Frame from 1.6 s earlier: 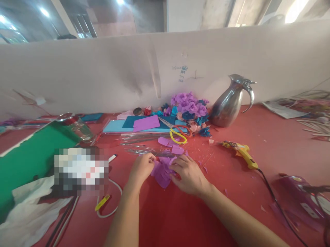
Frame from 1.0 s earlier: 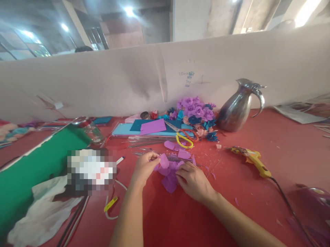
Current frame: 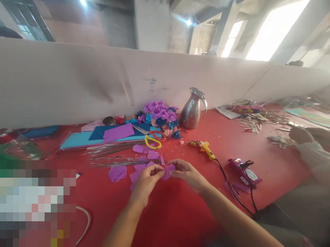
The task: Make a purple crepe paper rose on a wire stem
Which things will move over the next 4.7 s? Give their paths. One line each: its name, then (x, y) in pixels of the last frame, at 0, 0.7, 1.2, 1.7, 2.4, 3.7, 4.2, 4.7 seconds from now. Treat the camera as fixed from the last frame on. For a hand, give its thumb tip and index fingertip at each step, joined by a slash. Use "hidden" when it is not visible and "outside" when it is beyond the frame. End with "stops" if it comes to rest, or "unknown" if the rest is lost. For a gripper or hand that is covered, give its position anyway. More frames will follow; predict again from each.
yellow hot glue gun: (205, 148) (205, 148) (205, 148) (204, 144) (196, 182) (194, 179) stops
purple crepe paper core piece: (169, 171) (165, 174) (170, 178) (170, 184) stops
left hand: (166, 171)/(165, 172) (164, 168)/(162, 169) (168, 176)/(168, 176) (166, 180)/(166, 181) (166, 181)/(167, 182) stops
right hand: (168, 173)/(167, 167) (167, 175)/(166, 172) (192, 160)/(191, 159) (203, 150)/(205, 149) (199, 193)/(204, 198) (196, 189)/(203, 194) (197, 187)/(204, 192) (197, 185)/(202, 190)

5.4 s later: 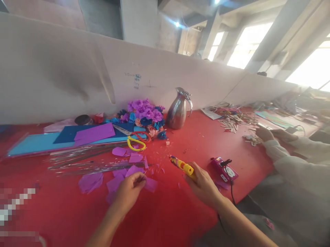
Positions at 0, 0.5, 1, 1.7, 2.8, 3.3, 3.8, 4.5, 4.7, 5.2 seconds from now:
yellow hot glue gun: (185, 167) (189, 147) (184, 153) stops
purple crepe paper core piece: (150, 184) (146, 183) (141, 183) (143, 161) (143, 169) (143, 169) stops
left hand: (147, 180)/(147, 184) (142, 175)/(144, 179) (141, 178)/(141, 171) (136, 171)/(136, 164) (140, 173)/(139, 172) (141, 173)/(139, 173) (139, 170)/(139, 175) (142, 172)/(140, 175) stops
right hand: (185, 175)/(185, 170) (184, 146)/(184, 150) (171, 165)/(169, 159) (148, 158)/(148, 160) (144, 163)/(141, 166) (144, 164)/(141, 168) (143, 164)/(142, 168) (142, 166)/(142, 170) (142, 167)/(143, 171) (144, 169)/(143, 171)

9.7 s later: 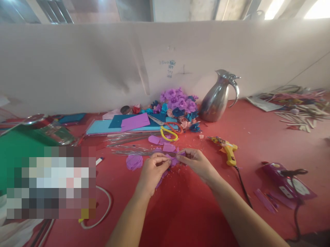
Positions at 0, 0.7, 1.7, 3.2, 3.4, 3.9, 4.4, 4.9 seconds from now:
purple crepe paper core piece: (174, 160) (173, 160) (173, 160) (173, 159) (173, 159) (167, 152) (164, 157) (163, 159)
left hand: (171, 160)/(174, 163) (173, 160)/(174, 162) (172, 160)/(173, 162) (172, 162)/(173, 162) (172, 160)/(171, 160) (171, 158)/(169, 155) (168, 157)/(166, 157) (167, 157)/(163, 159)
right hand: (175, 156)/(176, 159) (175, 157)/(175, 159) (175, 157)/(175, 159) (175, 158)/(174, 161) (176, 154)/(175, 153) (169, 164)/(166, 167) (170, 167)/(167, 173) (169, 169)/(164, 173)

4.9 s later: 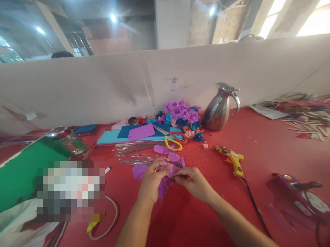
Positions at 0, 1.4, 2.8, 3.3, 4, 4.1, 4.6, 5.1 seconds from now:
purple crepe paper core piece: (169, 168) (170, 162) (183, 165) (182, 166) (160, 158) (146, 151) (152, 152) (159, 156)
left hand: (173, 166)/(168, 168) (178, 168)/(177, 171) (185, 176)/(185, 178) (184, 174)/(185, 178) (166, 162)/(163, 161) (153, 156)/(150, 157) (157, 160)/(155, 159) (162, 162)/(161, 161)
right hand: (175, 178)/(170, 183) (179, 167)/(179, 168) (183, 164)/(184, 168) (182, 165)/(180, 165) (186, 160)/(186, 164) (188, 160)/(186, 163) (174, 178)/(169, 174) (177, 173)/(173, 176)

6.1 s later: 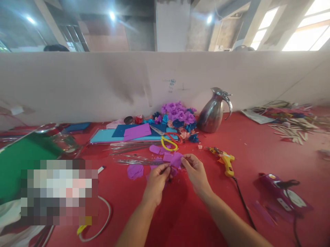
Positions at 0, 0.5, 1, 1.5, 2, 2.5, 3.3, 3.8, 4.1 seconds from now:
purple crepe paper core piece: (170, 165) (171, 165) (135, 150) (150, 162) (147, 160) (146, 161) (150, 162) (148, 160) (157, 165)
purple crepe paper petal: (176, 161) (176, 162) (172, 167) (169, 160) (169, 160) (169, 160) hidden hidden hidden
purple crepe paper petal: hidden hidden (156, 179) (156, 179) (156, 179) (157, 175) (167, 166) stops
left hand: (175, 167)/(174, 167) (175, 168)/(172, 164) (141, 159)/(142, 157) (151, 175)/(152, 172) (146, 171)/(148, 169) (145, 175)/(147, 172) (168, 169)/(168, 167) (165, 167)/(164, 162) (173, 167)/(175, 168)
right hand: (181, 158)/(181, 161) (182, 158)/(182, 161) (177, 164)/(177, 166) (176, 170)/(172, 170) (171, 179)/(166, 180) (167, 178)/(163, 182) (171, 168)/(171, 174) (174, 168)/(172, 170) (177, 171)/(169, 165)

